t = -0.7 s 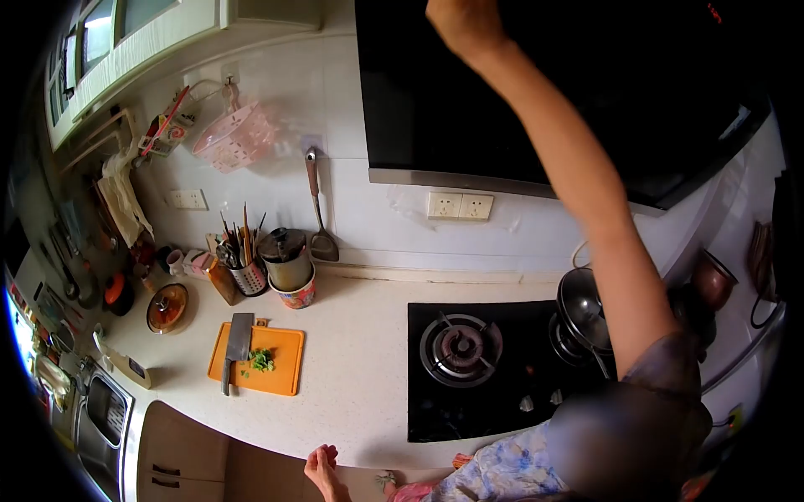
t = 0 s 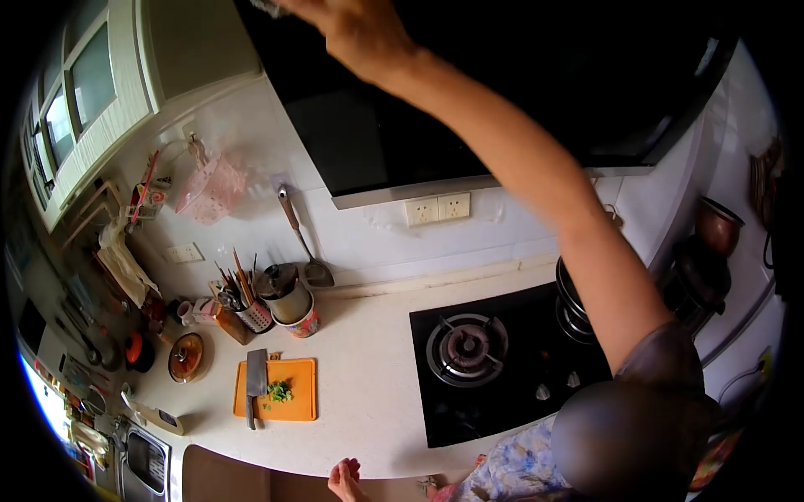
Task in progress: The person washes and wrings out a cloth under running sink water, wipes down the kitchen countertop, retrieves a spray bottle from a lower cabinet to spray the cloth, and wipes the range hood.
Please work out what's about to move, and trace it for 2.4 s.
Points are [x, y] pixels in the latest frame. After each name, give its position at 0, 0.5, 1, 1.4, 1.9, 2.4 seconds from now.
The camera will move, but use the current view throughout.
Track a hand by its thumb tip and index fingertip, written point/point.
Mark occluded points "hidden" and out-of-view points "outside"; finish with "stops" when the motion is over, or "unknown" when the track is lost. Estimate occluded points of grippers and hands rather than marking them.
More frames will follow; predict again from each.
grey cleaning cloth: [268, 6] outside [380, 86] [383, 190] [415, 117] [607, 135]
left hand: [344, 464]/[347, 460] [350, 467]/[353, 464] [347, 471]/[350, 466] [343, 477]/[346, 474] [364, 465]/[367, 462] [360, 476]/[361, 473]
right hand: [303, 38]/[277, 25] outside [410, 120]/[383, 100] [416, 200]/[391, 176] [438, 126]/[424, 108] [599, 143]/[607, 126]

